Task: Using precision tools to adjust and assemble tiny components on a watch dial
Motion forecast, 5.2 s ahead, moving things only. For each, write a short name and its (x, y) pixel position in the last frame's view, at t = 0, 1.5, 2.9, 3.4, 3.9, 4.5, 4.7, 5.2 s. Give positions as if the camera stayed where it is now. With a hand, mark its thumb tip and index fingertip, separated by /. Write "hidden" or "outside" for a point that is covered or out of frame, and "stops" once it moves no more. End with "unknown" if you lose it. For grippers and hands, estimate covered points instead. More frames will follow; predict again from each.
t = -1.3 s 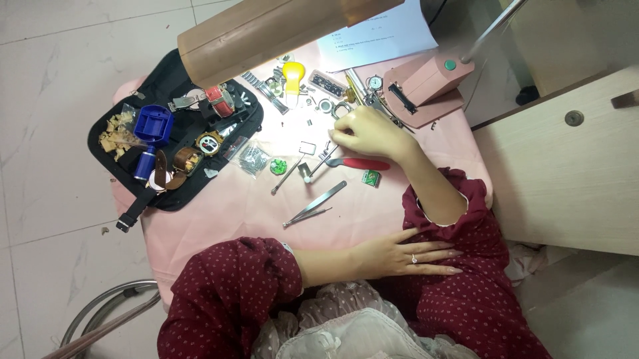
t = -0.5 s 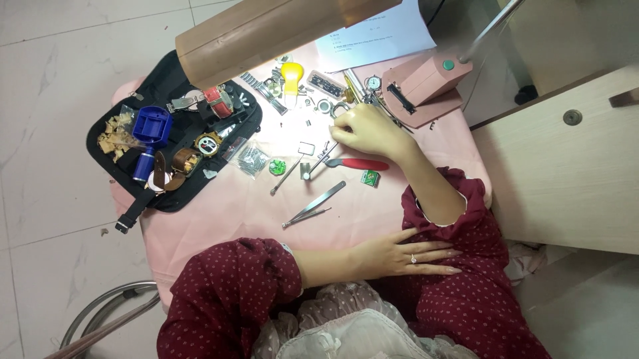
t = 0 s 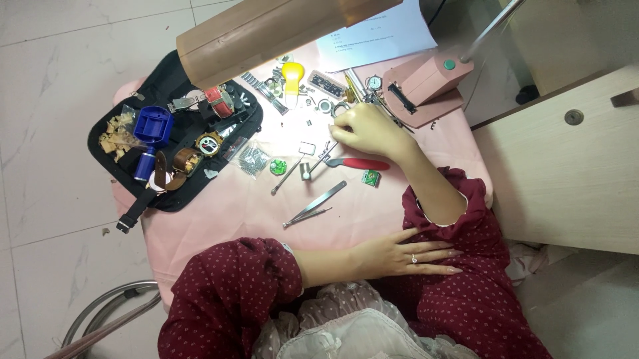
small metal watchmaker's hammer: (323, 159) (329, 134) (332, 114) (341, 123) (344, 132) (347, 132) (342, 130) (348, 144)
right hand: (333, 132)/(346, 139) (343, 113)/(359, 125) (356, 96)/(368, 114) (363, 101)/(378, 116) (366, 109)/(379, 122) (365, 110)/(380, 122) (358, 113)/(371, 123) (361, 133)/(375, 133)

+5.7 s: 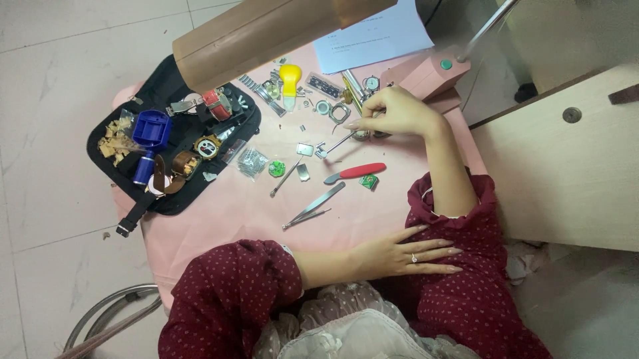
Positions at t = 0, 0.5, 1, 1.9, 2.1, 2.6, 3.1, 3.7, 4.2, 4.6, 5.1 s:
small metal watchmaker's hammer: (341, 142) (354, 147) (357, 148) (376, 53) (377, 38) (378, 28) (378, 20) (378, 21) (385, 17) (377, 22) (357, 34)
left hand: (418, 256)/(455, 270) (418, 256)/(455, 270) (415, 255)/(455, 269) (421, 259)/(453, 271) (424, 262)/(454, 266) (399, 266)/(442, 270) (394, 259)/(427, 259) (392, 259)/(394, 260) (394, 259)/(407, 256) (393, 260)/(402, 259) (392, 259)/(398, 260)
right hand: (356, 129)/(369, 131) (367, 135)/(381, 135) (368, 136)/(383, 136) (371, 77)/(397, 75) (367, 61)/(393, 63) (370, 9)/(385, 5) (362, 24)/(380, 26) (359, 29)/(382, 36) (369, 21)/(393, 29) (361, 31)/(380, 36) (356, 42)/(375, 44)

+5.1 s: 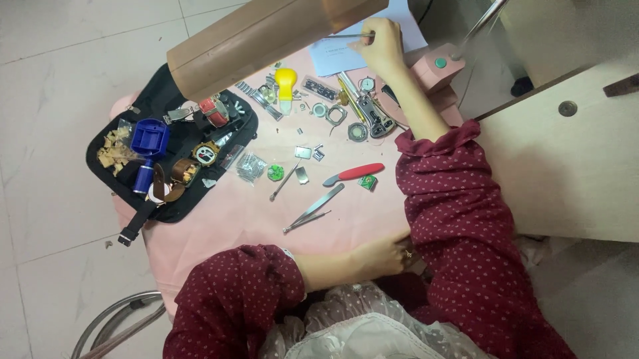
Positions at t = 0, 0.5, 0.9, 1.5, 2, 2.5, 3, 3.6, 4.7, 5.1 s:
small metal watchmaker's hammer: (348, 36) (355, 35) (356, 37) (360, 36) (351, 42) (356, 39) (358, 35) (342, 48) (347, 55) (355, 46)
right hand: (349, 43)/(367, 45) (353, 42)/(369, 47) (355, 47)/(372, 50) (369, 48)/(380, 54) (374, 55)/(378, 60) (380, 50)/(378, 58) (365, 43)/(379, 50) (351, 49)/(371, 53) (357, 55)/(385, 59) (368, 49)/(390, 58)

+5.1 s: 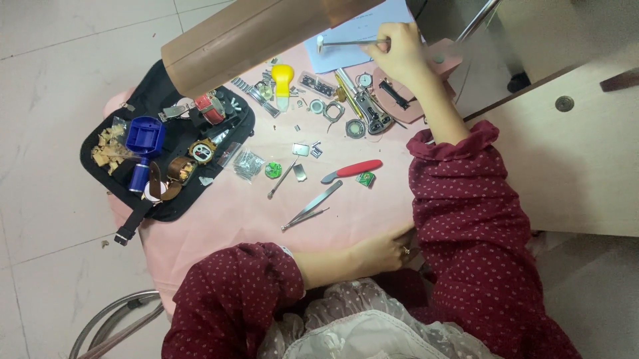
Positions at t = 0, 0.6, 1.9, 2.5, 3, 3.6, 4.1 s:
small metal watchmaker's hammer: (351, 42) (351, 33) (349, 41) (345, 48) (344, 55) (347, 60) (347, 59)
right hand: (365, 45)/(387, 55) (371, 59)/(381, 52) (380, 67)/(379, 59) (382, 61)/(376, 63) (375, 64)/(372, 64) (377, 66)/(375, 66) (379, 65)/(378, 67)

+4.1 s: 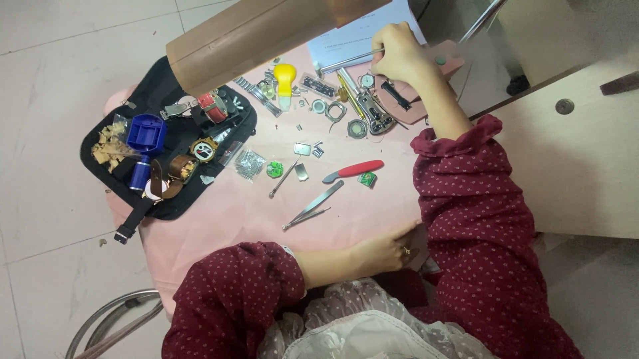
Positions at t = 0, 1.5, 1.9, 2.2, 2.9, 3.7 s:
small metal watchmaker's hammer: (349, 60) (340, 68) (356, 79) (352, 88) (340, 73) (327, 89)
right hand: (382, 66)/(381, 67) (343, 79)/(365, 75) (373, 77)/(384, 84) (370, 90)/(381, 94) (352, 80)/(368, 83) (354, 87)/(362, 90)

